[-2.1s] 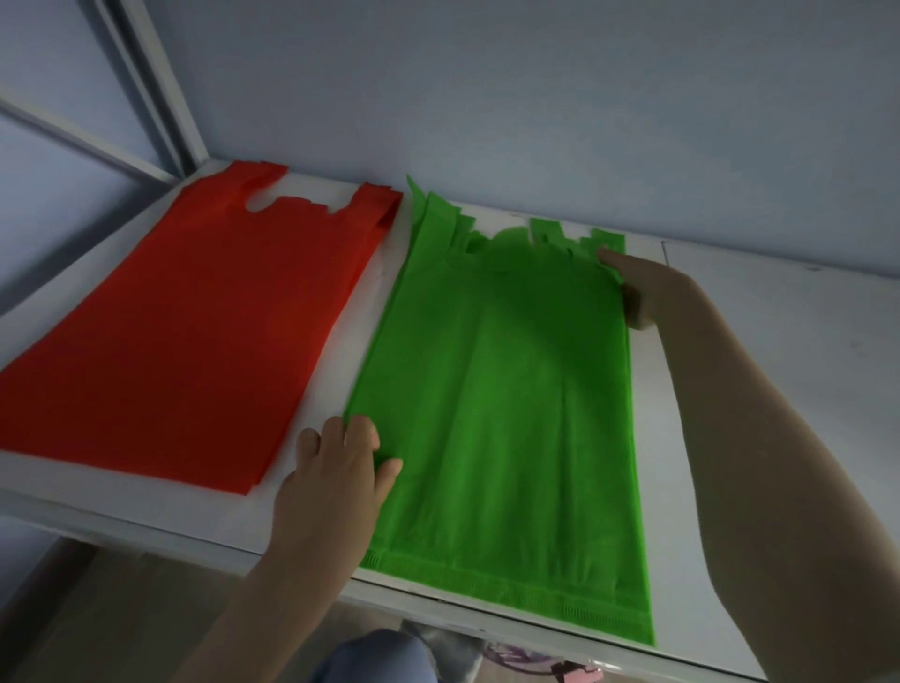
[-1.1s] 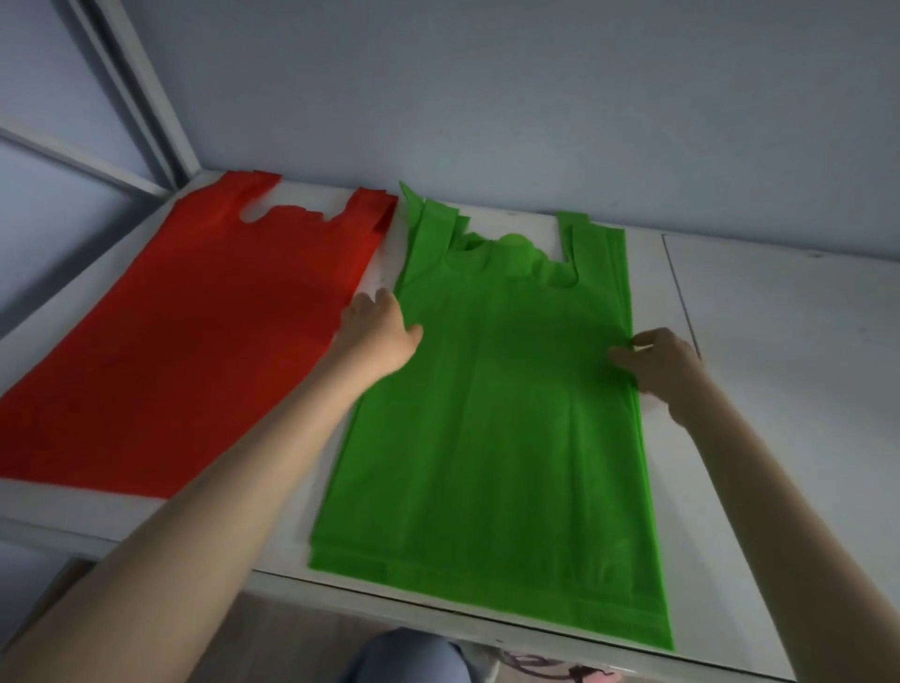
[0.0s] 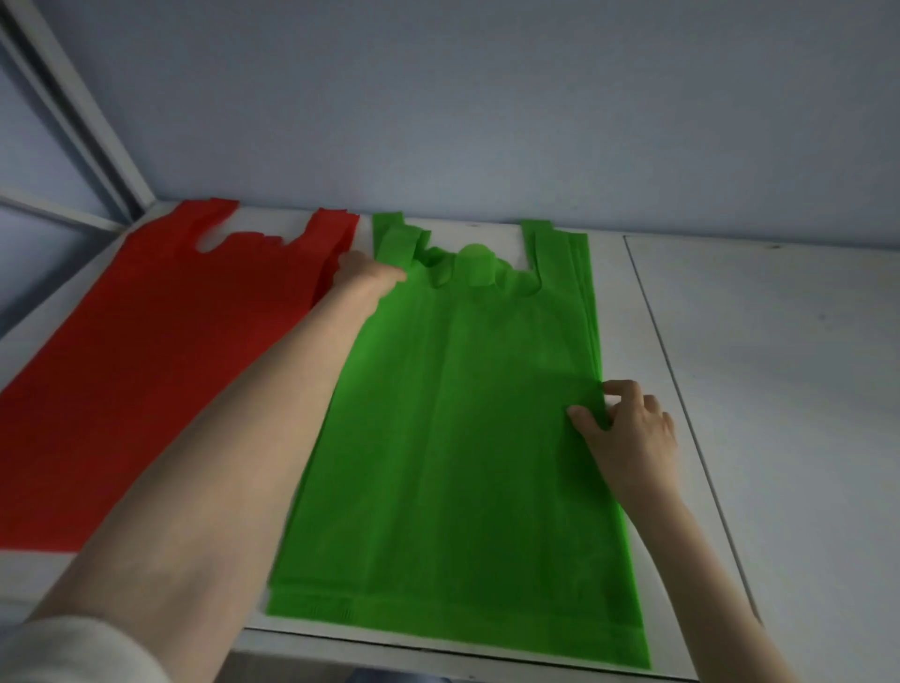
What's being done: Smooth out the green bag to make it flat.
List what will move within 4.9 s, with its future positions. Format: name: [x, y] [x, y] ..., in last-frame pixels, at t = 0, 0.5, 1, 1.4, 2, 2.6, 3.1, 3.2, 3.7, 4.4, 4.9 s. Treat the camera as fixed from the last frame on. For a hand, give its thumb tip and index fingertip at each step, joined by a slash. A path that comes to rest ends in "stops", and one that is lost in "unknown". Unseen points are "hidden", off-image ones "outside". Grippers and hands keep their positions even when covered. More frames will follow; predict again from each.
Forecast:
stack of green bags: [471, 411] [469, 411] [468, 411] [466, 412] [470, 417] [468, 423] [470, 429] [470, 429] [469, 427] [466, 426] [462, 413]
left hand: [404, 272]/[351, 260] [408, 270]/[363, 267] [429, 252]/[429, 267] [381, 263]/[370, 220] [395, 248]/[407, 257] [400, 280]/[402, 248] [433, 307]/[465, 291] [437, 319]/[469, 308] [421, 274]/[405, 257] [431, 268]/[435, 286] [401, 229]/[422, 237]
right hand: [570, 401]/[605, 378] [571, 403]/[606, 381] [570, 404]/[605, 382] [572, 403]/[607, 381] [587, 419]/[608, 380] [575, 331]/[597, 319] [570, 343]/[591, 318] stops

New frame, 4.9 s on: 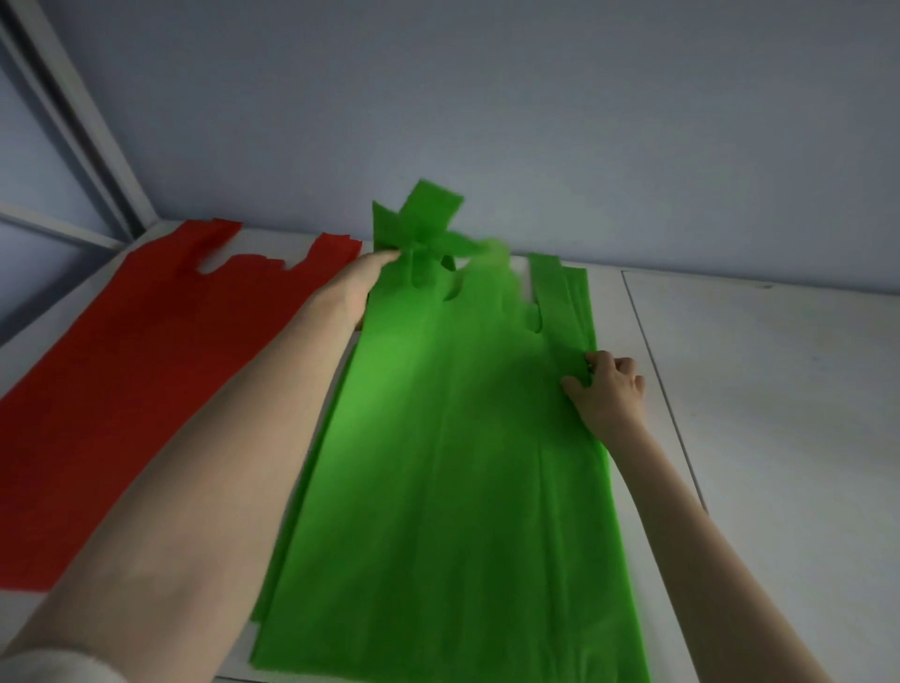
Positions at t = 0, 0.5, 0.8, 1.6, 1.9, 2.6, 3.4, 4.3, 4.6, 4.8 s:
left hand: [405, 259]/[426, 268] [411, 287]/[406, 268] [399, 298]/[345, 279] [381, 360]/[349, 353] [345, 421]/[320, 390] [326, 666]/[310, 501] [329, 622]/[318, 521] [372, 639]/[392, 526] [376, 672]/[402, 514] outside/[390, 532]
right hand: [565, 377]/[591, 353] [571, 381]/[596, 349] [587, 383]/[605, 349] [581, 420]/[615, 408] [588, 468]/[622, 450] [577, 457]/[616, 439] [567, 417]/[606, 410] [574, 420]/[595, 395] [585, 428]/[596, 409] [584, 432]/[596, 408]

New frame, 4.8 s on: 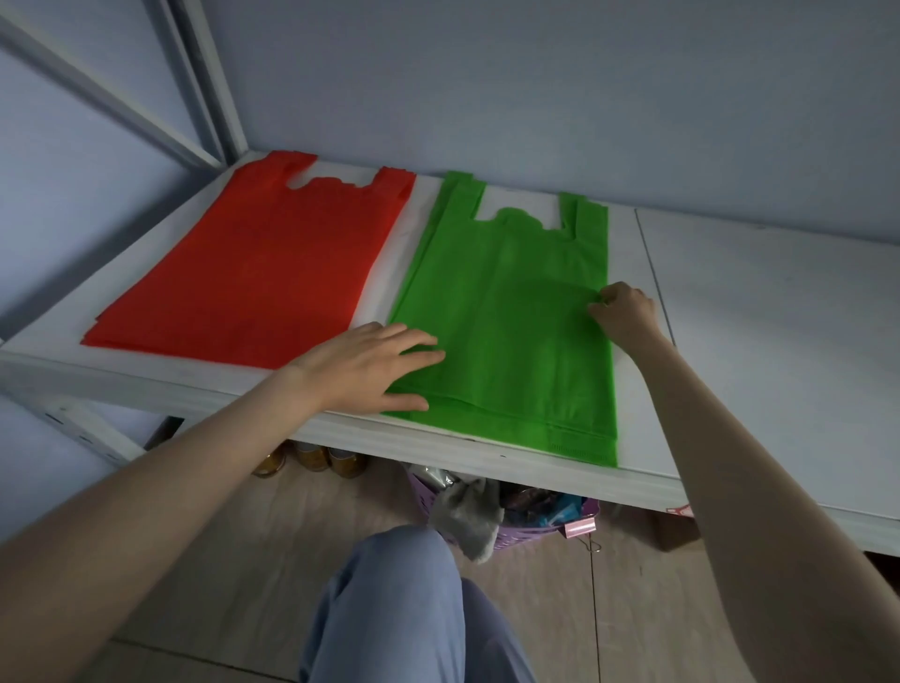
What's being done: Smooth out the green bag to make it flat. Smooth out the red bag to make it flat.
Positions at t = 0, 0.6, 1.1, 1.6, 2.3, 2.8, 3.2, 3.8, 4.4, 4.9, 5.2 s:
stack of red bags: [269, 263] [269, 263] [269, 263] [269, 263] [269, 263] [269, 263] [280, 270] [291, 275] [295, 281] stops
left hand: [441, 407]/[448, 349] [409, 365]/[460, 354] [376, 440]/[421, 412] [419, 402]/[436, 379] [408, 352]/[391, 316] [177, 318]/[131, 318] [175, 310]/[120, 307] [174, 287]/[127, 280] [176, 288]/[129, 279] [176, 291]/[126, 280] [202, 251]/[154, 244]
right hand: [592, 308]/[603, 297] [594, 323]/[611, 308] [597, 319]/[611, 315] [596, 321]/[607, 311] [586, 311]/[610, 303] [455, 267]/[455, 274] [385, 225]/[385, 240] [377, 201]/[398, 221] [379, 184]/[373, 177] [388, 218]/[392, 219] [377, 252]/[393, 243]

